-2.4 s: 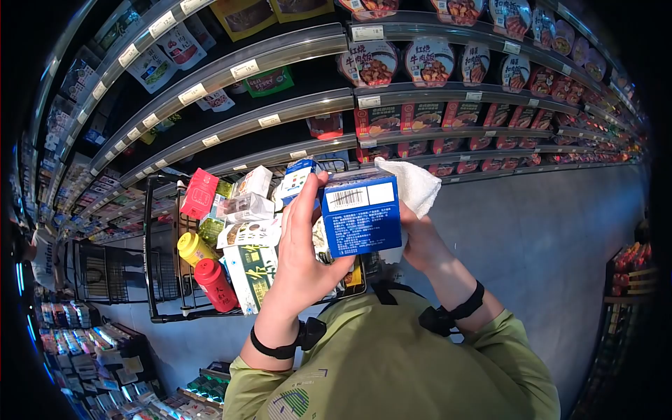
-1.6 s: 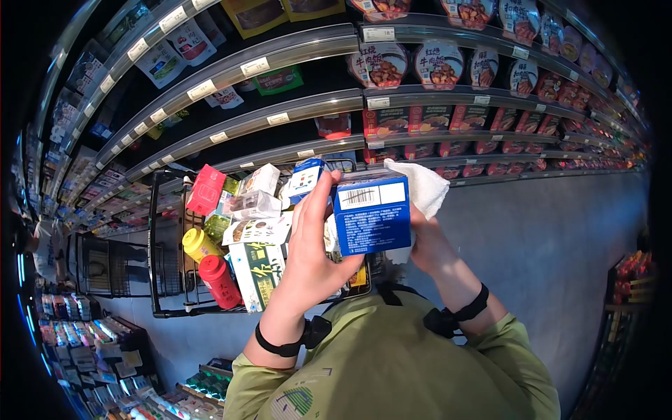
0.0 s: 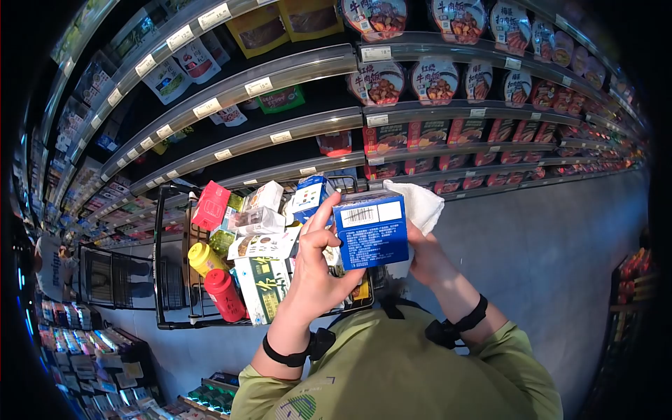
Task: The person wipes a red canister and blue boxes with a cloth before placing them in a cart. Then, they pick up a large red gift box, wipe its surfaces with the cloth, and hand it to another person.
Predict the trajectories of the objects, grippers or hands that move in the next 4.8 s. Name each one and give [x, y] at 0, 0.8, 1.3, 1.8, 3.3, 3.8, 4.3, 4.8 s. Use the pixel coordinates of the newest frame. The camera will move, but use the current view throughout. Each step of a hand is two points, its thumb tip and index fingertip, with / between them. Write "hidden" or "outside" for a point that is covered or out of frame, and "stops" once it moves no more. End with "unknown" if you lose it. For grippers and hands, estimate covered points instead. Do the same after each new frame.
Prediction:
blue carton with white label: [371, 229] [397, 224] [396, 227] [387, 222] [382, 230] [377, 236] [376, 239] [352, 250]
white cloth: [420, 208] [435, 216] [438, 215] [434, 202] [430, 208] [424, 214] [423, 217] [394, 257]
left hand: [360, 260]/[335, 239] [394, 256]/[369, 224] [386, 255]/[367, 226] [375, 251]/[354, 225] [372, 261]/[349, 237] [365, 266]/[342, 243] [366, 267]/[343, 245] [353, 305]/[360, 274]
right hand: [404, 222]/[385, 213] [423, 219]/[408, 210] [422, 223]/[409, 216] [411, 220]/[397, 204] [412, 223]/[393, 213] [407, 230]/[388, 219] [407, 232]/[387, 218] [379, 250]/[366, 252]

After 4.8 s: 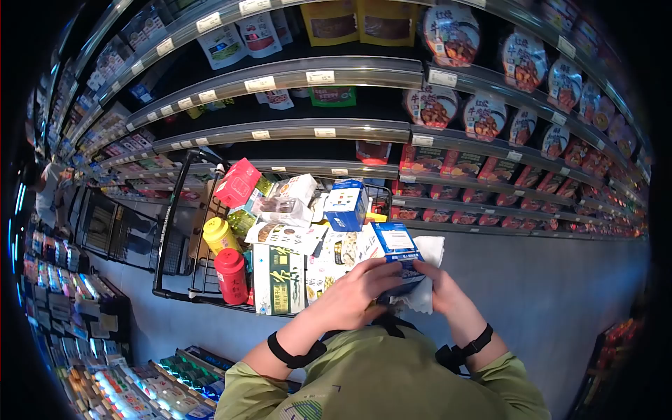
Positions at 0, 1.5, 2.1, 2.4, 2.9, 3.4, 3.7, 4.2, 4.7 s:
blue carton with white label: [391, 255] [342, 220] [384, 246] [384, 242] [363, 245] [318, 228] [319, 235] stops
blue carton with white label: [345, 205] [301, 225] [308, 236] [323, 249] [314, 278] stops
white cloth: [425, 271] [386, 226] [424, 248] [419, 247] [401, 244] [378, 241] [363, 240] [363, 246] [362, 247]
left hand: [381, 310]/[398, 280] [281, 235]/[277, 204] [284, 258]/[291, 208] [317, 254]/[305, 237] [326, 270]/[321, 209] [298, 243]/[312, 220] [296, 245]/[313, 224] [289, 246]/[310, 221] [288, 246]/[309, 219]
right hand: [415, 261]/[399, 260] [356, 245]/[374, 200] [425, 217]/[397, 221] [421, 219]/[396, 231] [393, 217]/[375, 231] [393, 222]/[370, 217] [333, 267]/[339, 230] stops

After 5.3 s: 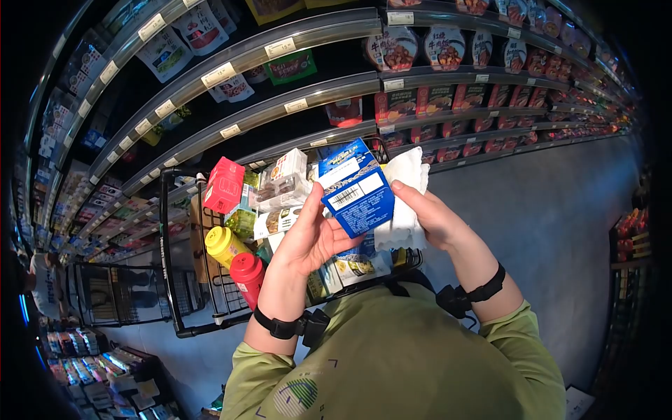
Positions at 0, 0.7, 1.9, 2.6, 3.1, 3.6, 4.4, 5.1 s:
blue carton with white label: [355, 189] [353, 191] [349, 200] [346, 202] [347, 203] [348, 210] [359, 233] [206, 305]
white cloth: [404, 202] [402, 203] [400, 221] [395, 224] [395, 226] [396, 233] [404, 223] [230, 308]
left hand: [310, 182]/[353, 193] [311, 183]/[348, 186] [295, 176]/[339, 227] [293, 179]/[338, 227] [295, 183]/[336, 234] [295, 192]/[339, 238] [363, 286]/[309, 228] [206, 331]/[193, 295]
right hand: [394, 181]/[375, 190] [392, 180]/[374, 190] [387, 195]/[368, 206] [384, 196]/[363, 207] [383, 198]/[365, 209] [386, 208]/[367, 214] [389, 243]/[374, 232] [216, 319]/[221, 298]

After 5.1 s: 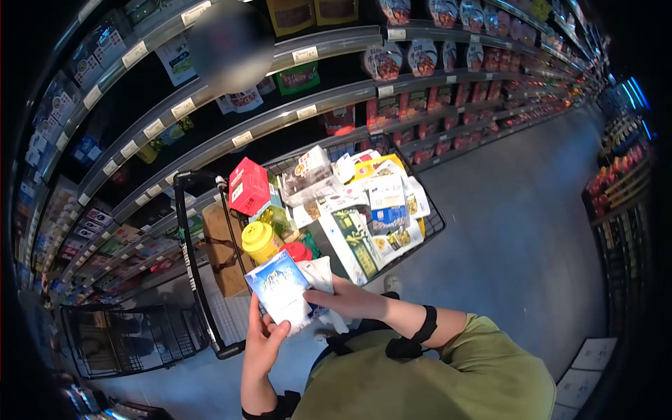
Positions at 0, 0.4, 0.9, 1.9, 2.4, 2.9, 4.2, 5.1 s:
blue carton with white label: [281, 291] [269, 274] [217, 310] [89, 247] [84, 210] [106, 174] [227, 184] [227, 184]
white cloth: [318, 281] [303, 278] [245, 311] [78, 249] [76, 204] [110, 193] [81, 171] [85, 177]
left hand: [287, 323]/[254, 290] [259, 304]/[237, 269] [188, 362]/[161, 301] [82, 269]/[84, 238] [74, 227]/[81, 201] [92, 188]/[107, 171] [79, 162]/[74, 154] [88, 159]/[101, 143]
right hand: [308, 296]/[300, 278] [281, 284]/[282, 267] [237, 322]/[222, 287] [76, 264]/[81, 244] [70, 216]/[83, 198] [107, 190]/[113, 179] [79, 166]/[82, 140] [82, 170]/[99, 150]

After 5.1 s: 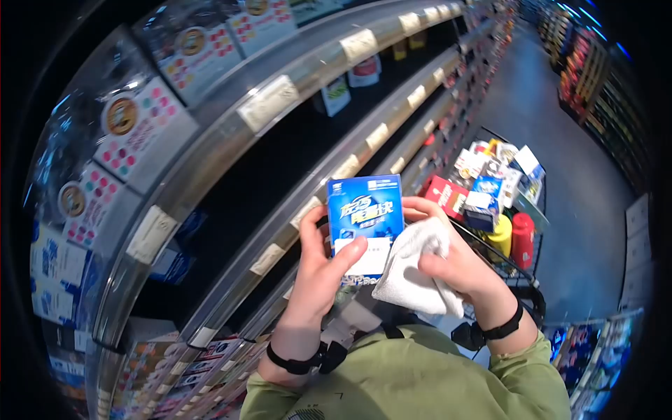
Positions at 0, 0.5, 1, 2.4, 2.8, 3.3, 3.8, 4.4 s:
white cloth: [416, 269] [477, 232] [455, 210] [444, 189] [361, 207] [239, 269] [205, 345] [206, 364]
blue carton with white label: [365, 226] [411, 209] [405, 196] [371, 161] [290, 210] [199, 252] [197, 260] [197, 260]
blue carton with white label: [170, 264] [170, 264] [170, 264] [170, 264] [170, 264] [174, 275] [178, 286] [193, 312]
left hand: [359, 244]/[329, 209] [386, 176]/[402, 183] [390, 172]/[418, 186] [363, 187]/[387, 167] [310, 249]/[262, 212] [209, 272]/[171, 260] [158, 292]/[140, 285] [167, 354]/[147, 329]
right hand: [409, 259]/[402, 207] [466, 180]/[443, 192] [453, 176]/[440, 170] [445, 182]/[419, 139] [349, 238]/[345, 159] [211, 254]/[205, 230] [178, 327]/[164, 287] [190, 353]/[178, 315]

